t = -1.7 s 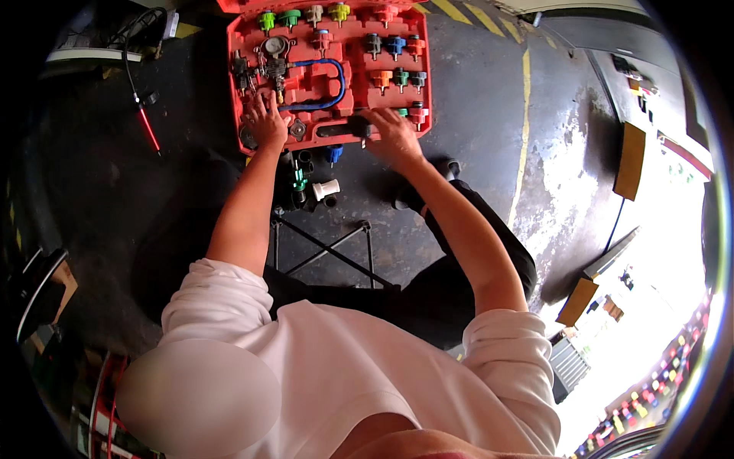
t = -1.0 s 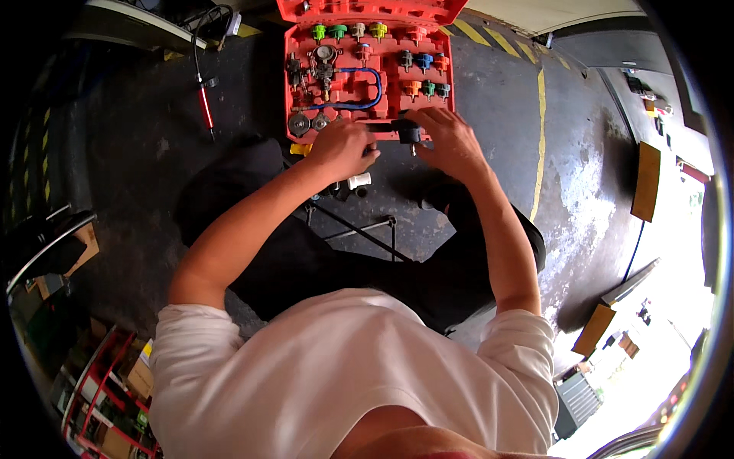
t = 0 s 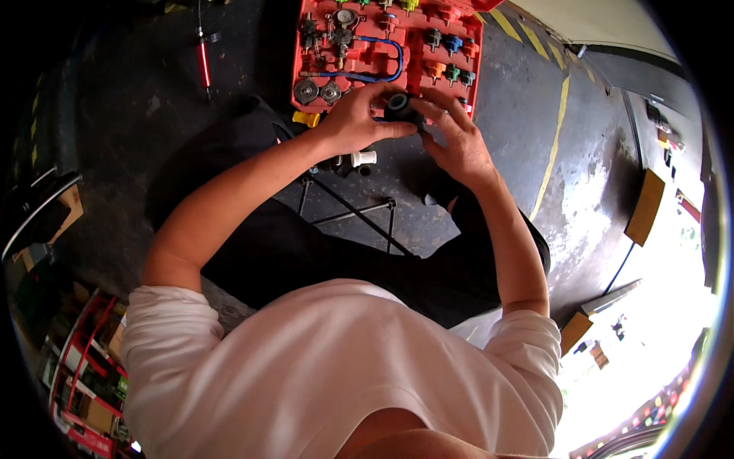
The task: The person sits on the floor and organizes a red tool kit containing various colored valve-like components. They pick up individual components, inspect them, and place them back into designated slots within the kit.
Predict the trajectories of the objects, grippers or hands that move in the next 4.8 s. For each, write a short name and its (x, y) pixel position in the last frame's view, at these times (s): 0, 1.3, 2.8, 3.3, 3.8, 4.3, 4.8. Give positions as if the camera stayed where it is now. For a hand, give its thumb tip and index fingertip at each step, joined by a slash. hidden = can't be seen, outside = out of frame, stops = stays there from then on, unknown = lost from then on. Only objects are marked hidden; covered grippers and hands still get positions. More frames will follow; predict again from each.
black adapter cap: (400, 109) (407, 126) (401, 135) (376, 95) (333, 2) outside outside
left hand: (411, 132)/(408, 94) (401, 136)/(399, 106) (388, 143)/(385, 116) (350, 108)/(349, 85) (314, 135)/(304, 95) (319, 150)/(311, 102) (321, 156)/(312, 107)
right hand: (427, 135)/(415, 96) (406, 149)/(405, 104) (394, 158)/(403, 113) (362, 115)/(367, 74) (318, 11)/(340, 10) outside outside

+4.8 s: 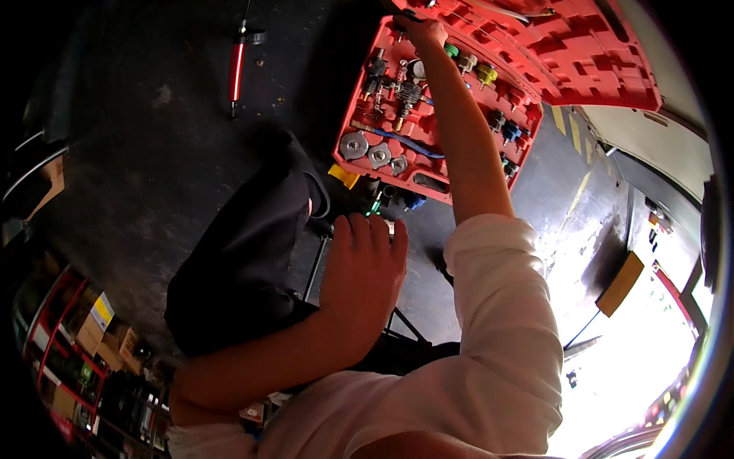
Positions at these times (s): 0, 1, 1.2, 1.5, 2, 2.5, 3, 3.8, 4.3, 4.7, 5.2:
black adapter cap: (405, 18) (428, 120) (432, 120) (430, 123) (422, 217) (436, 220) (453, 222) stops
bright blue adapter cap: (414, 201) (414, 201) (414, 201) (414, 201) (414, 201) (414, 201) (418, 202) (485, 284) (505, 266) stops
left hand: (386, 272)/(395, 222) (389, 281)/(402, 254) (390, 278)/(403, 251) (388, 282)/(399, 261) (384, 251)/(402, 218) (393, 246)/(407, 207) (396, 234)/(414, 201) (460, 290)/(509, 274) (478, 277)/(516, 243) (481, 277)/(529, 248) (480, 276)/(522, 249)
right hand: (397, 23)/(419, 31) (430, 133)/(436, 111) (433, 130)/(439, 111) (430, 135)/(437, 114) (414, 226)/(431, 216) (414, 205)/(423, 189) (416, 217)/(421, 204) (491, 298)/(499, 278) (497, 291)/(533, 258) (496, 284)/(529, 255) (497, 283)/(529, 258)

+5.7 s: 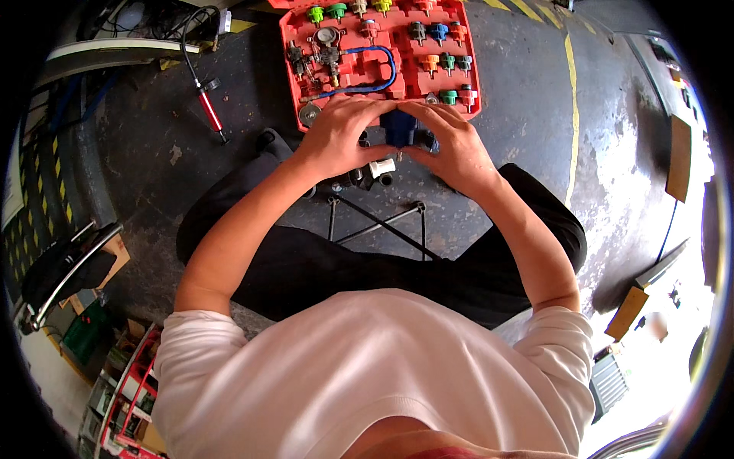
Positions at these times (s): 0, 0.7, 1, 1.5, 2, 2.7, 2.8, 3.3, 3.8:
bright blue adapter cap: (399, 127) (355, 74) (334, 50) (296, 22) (296, 22) (292, 23) (295, 23) (390, 11) (405, 6)
left hand: (389, 148)/(397, 101) (362, 83)/(348, 66) (338, 56)/(321, 44) (294, 31)/(293, 13) (289, 31)/(295, 12) (289, 34)/(288, 16) (293, 33)/(289, 15) (391, 25)/(387, 5) (395, 13)/outside
right hand: (409, 150)/(401, 101) (408, 172)/(399, 152) (422, 172)/(412, 146) (424, 169)/(412, 141) (424, 167)/(414, 141) (422, 163)/(413, 151) (421, 163)/(412, 153) (423, 172)/(419, 156) (436, 174)/(434, 166)

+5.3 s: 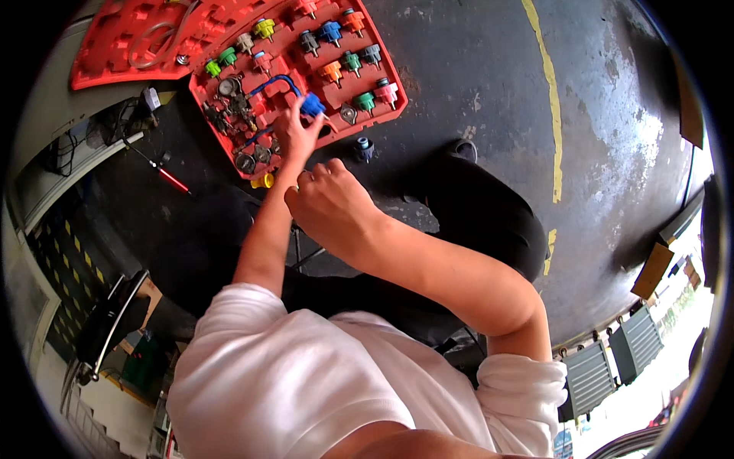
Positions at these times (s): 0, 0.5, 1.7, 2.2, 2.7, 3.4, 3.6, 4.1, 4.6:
black adapter cap: (364, 148) (364, 148) (264, 180) (267, 195) (286, 186) (314, 217) (321, 213) stops
bright blue adapter cap: (312, 106) (350, 161) hidden (348, 165) stops
left hand: (324, 114)/(306, 97) (349, 172)/(347, 152) (273, 190)/(275, 158) (286, 193)/(286, 146) (302, 191)/(300, 142) (306, 212)/(305, 192) (310, 208)/(311, 189) (311, 207)/(315, 191) (312, 209)/(316, 192)
right hand: (313, 211)/(312, 203) (317, 205)/(314, 198) (297, 223)/(279, 209) (298, 191)/(277, 173) (318, 184)/(303, 166) (344, 214)/(338, 195) (349, 213)/(344, 193) stops

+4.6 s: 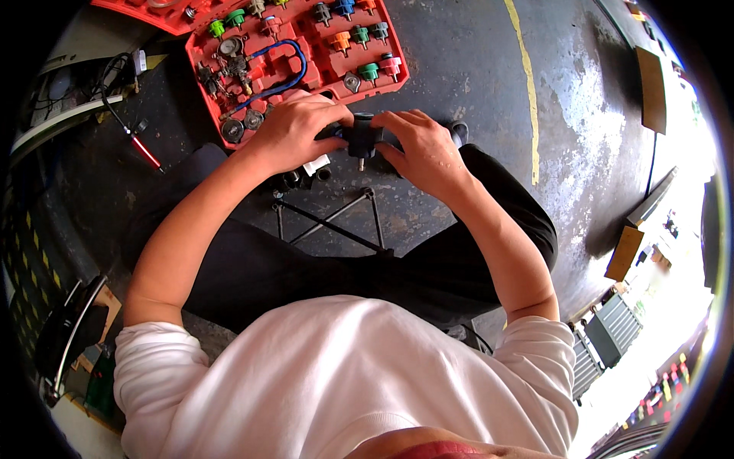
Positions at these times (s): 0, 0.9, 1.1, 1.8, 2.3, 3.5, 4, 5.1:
black adapter cap: (362, 137) (351, 77) (344, 56) (352, 13) (371, 36) (354, 13) (350, 12) (348, 11)
dark blue adapter cap: (344, 7) (344, 7) (344, 7) (344, 7) (346, 11) (285, 40) (285, 49) (297, 32)
left hand: (334, 143)/(344, 121) (331, 92)/(331, 68) (325, 72)/(326, 49) (330, 32)/(332, 12) (344, 18)/(336, 2) (275, 60)/(279, 40) (271, 68)/(280, 54) (285, 47)/(287, 28)
right hand: (383, 148)/(377, 123) (377, 86)/(365, 60) (371, 68)/(361, 43) (378, 22)/(365, 2) (396, 43)/(382, 28) (360, 17)/(355, 7) (359, 8)/(348, 1) (323, 39)/(315, 16)

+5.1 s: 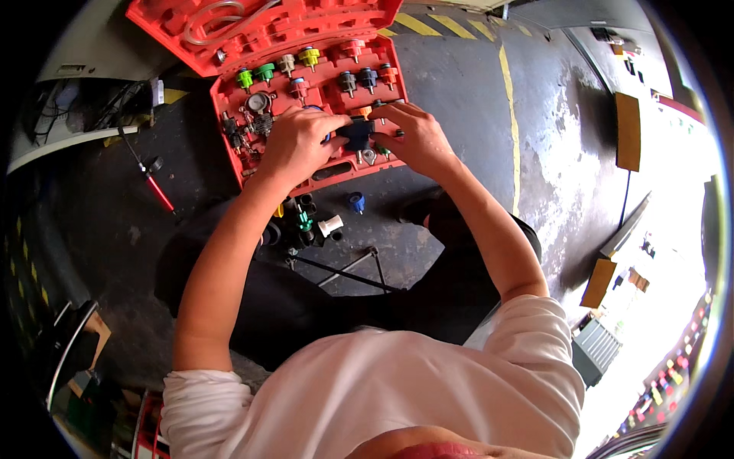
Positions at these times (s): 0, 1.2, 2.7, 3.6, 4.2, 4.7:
dark blue adapter cap: (357, 132) (340, 54) (378, 46) (380, 47) (377, 48) (302, 73)
left hand: (342, 142)/(346, 123) (318, 194)/(319, 166) (321, 200)/(326, 173) (324, 200)/(330, 174) (324, 199)/(331, 175) (308, 200)/(309, 183)
right hand: (375, 140)/(370, 116) (346, 49)/(342, 42) (388, 41)/(384, 40) (380, 56)/(375, 36) (381, 54)/(372, 34) (303, 82)/(297, 57)

